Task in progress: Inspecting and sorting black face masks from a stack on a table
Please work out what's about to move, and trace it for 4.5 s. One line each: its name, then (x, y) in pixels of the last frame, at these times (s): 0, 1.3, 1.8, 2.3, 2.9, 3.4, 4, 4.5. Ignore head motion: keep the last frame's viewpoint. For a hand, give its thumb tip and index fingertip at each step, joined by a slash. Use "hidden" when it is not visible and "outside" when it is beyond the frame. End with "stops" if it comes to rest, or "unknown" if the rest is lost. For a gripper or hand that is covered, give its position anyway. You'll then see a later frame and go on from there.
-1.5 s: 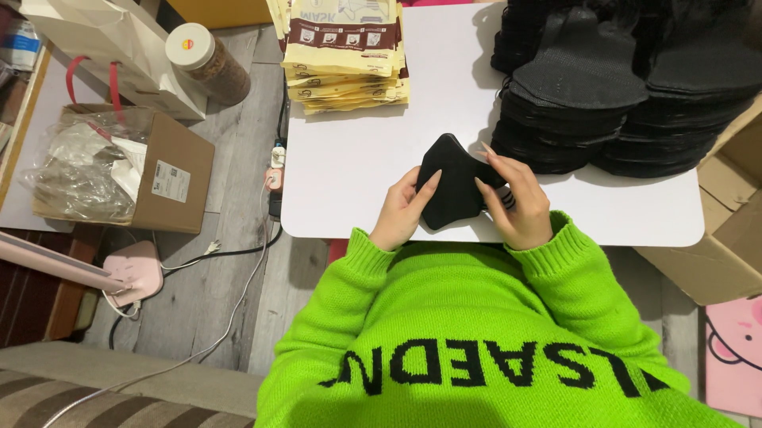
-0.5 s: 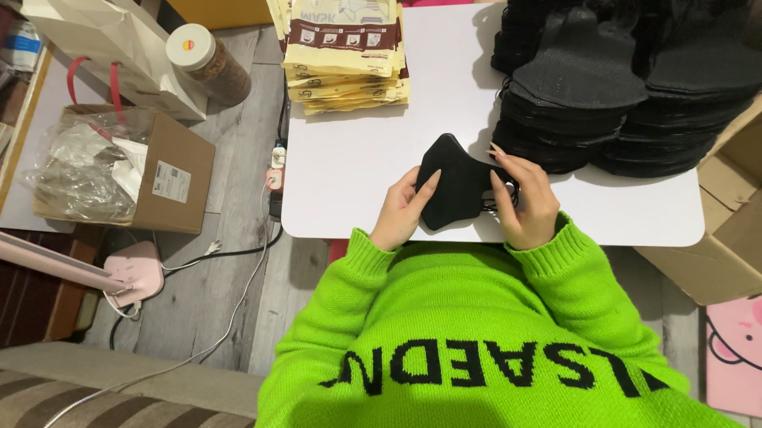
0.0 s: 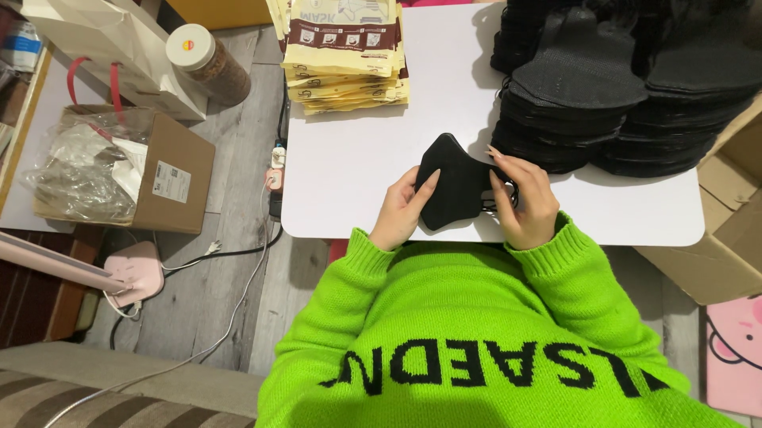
black face mask: (579, 67) (579, 67) (579, 67) (579, 67) (579, 67) (579, 67) (578, 66) (601, 51)
right hand: (493, 175)/(496, 158) (490, 174)/(495, 157) (489, 174)/(491, 157) (489, 175)/(493, 158) (502, 174)/(508, 160) (621, 115)/(630, 95) (591, 99)/(606, 85) (635, 84)/(647, 89)

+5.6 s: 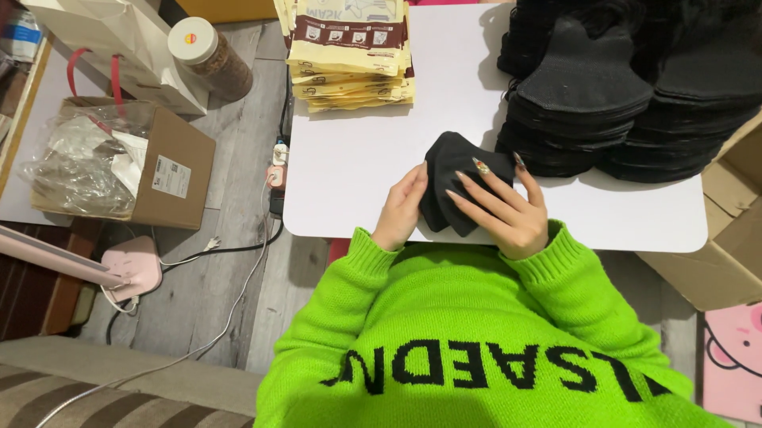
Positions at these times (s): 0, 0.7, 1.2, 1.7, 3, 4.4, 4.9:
small bunch of black face masks: (438, 187) (447, 182) (451, 181) stops
right hand: (477, 216)/(448, 198) (460, 203)/(436, 191) (442, 229)/(437, 191) (442, 226)/(445, 195) (445, 226)/(449, 196) (566, 145)/(586, 120) (568, 121)/(590, 90)

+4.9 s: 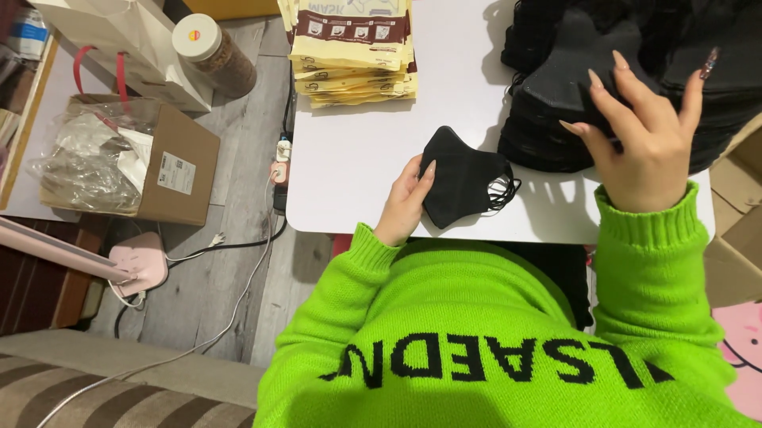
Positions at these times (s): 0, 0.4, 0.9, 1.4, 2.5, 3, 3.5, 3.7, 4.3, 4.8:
small bunch of black face masks: (458, 177) (459, 178) (459, 176) (457, 177) (439, 178) (451, 178) stops
black face mask: (583, 71) (585, 76) (628, 180) (525, 208) (469, 168) (462, 172) stops
right hand: (572, 116)/(595, 84) (600, 103)/(610, 108) (627, 186)/(620, 206) (527, 216)/(541, 237) (466, 198)/(450, 189) (465, 210)/(439, 201) (463, 215)/(437, 204) (462, 215)/(436, 204) (462, 210)/(438, 195) (462, 212)/(435, 198)

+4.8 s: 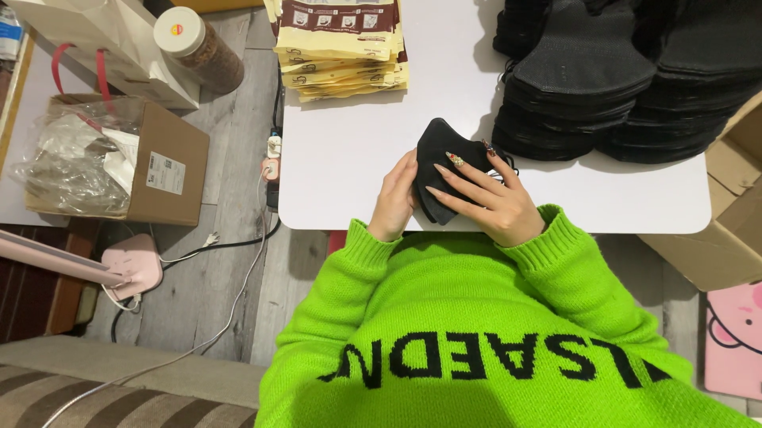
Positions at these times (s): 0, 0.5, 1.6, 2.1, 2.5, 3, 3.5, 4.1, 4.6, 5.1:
black face mask: (582, 56) (582, 56) (582, 56) (582, 56) (582, 56) (582, 56) (582, 56) (582, 56) (578, 68) (608, 140)
left hand: (413, 160)/(427, 142) (425, 163)/(434, 142) (426, 161)/(436, 142) (425, 162)/(435, 142) (427, 163)/(437, 143) (427, 162)/(436, 144) (426, 162)/(436, 144) (430, 165)/(442, 151) stops
right hand: (457, 206)/(429, 193) (445, 213)/(432, 192) (435, 220)/(433, 192) (435, 221)/(434, 192) (435, 222)/(434, 192) (436, 222)/(434, 192) (444, 217)/(442, 194) (561, 103)/(580, 70) (598, 90)/(589, 86) (595, 171)/(586, 167)

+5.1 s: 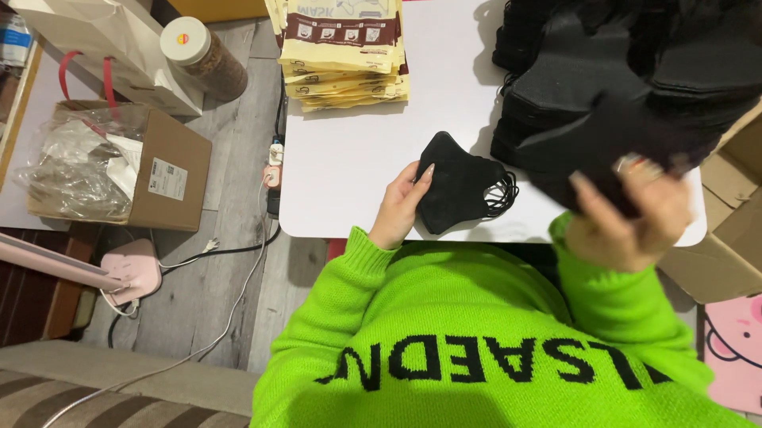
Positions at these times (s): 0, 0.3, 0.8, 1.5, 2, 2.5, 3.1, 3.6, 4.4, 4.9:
small bunch of black face masks: (454, 183) (446, 189) (438, 184) (433, 184) (443, 183) (447, 181) stops
black face mask: (601, 155) (472, 195) (482, 175) (467, 180) (459, 180) (455, 179) stops
left hand: (430, 175)/(441, 161) (426, 172)/(436, 157) (429, 172)/(439, 155) (418, 169)/(430, 153) (418, 171)/(431, 154) (417, 171)/(429, 153) (415, 171)/(426, 151) (415, 172)/(425, 152) (414, 171)/(424, 153) (422, 171)/(431, 152)
right hand: (589, 183)/(580, 180) (511, 244)/(508, 244) (470, 224)/(452, 203) (465, 206)/(442, 194) (460, 214)/(435, 200) (455, 216)/(431, 198) (442, 225)/(432, 196) (441, 226)/(430, 197) (441, 225)/(426, 208) (434, 233)/(433, 203)

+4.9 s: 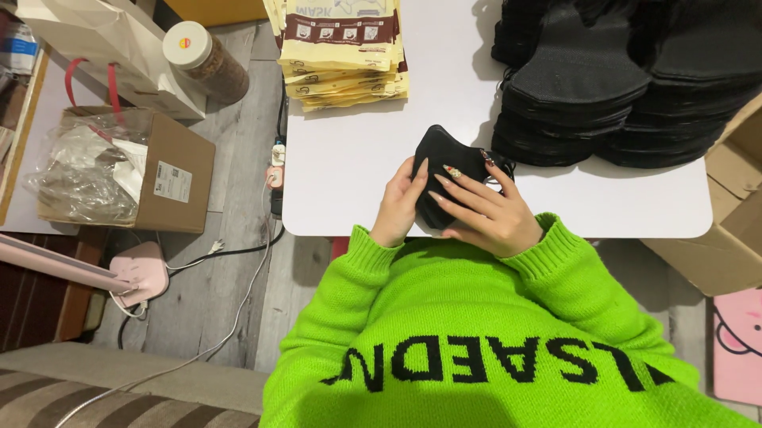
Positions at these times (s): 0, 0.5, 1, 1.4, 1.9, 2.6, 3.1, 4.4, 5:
small bunch of black face masks: (449, 178) (450, 180) (450, 185) (452, 183) (454, 181) (454, 181) (434, 183) (434, 178) (446, 180)
black face mask: (579, 64) (579, 64) (579, 64) (579, 64) (579, 68) (591, 125) (467, 180) (459, 175) (452, 175)
right hand: (435, 230)/(433, 200) (442, 226)/(465, 161) (443, 227)/(466, 158) (574, 132)/(600, 98) (575, 106)/(592, 75) (594, 160)/(594, 169) (461, 212)/(440, 199) (444, 217)/(434, 189) (449, 211)/(427, 196)

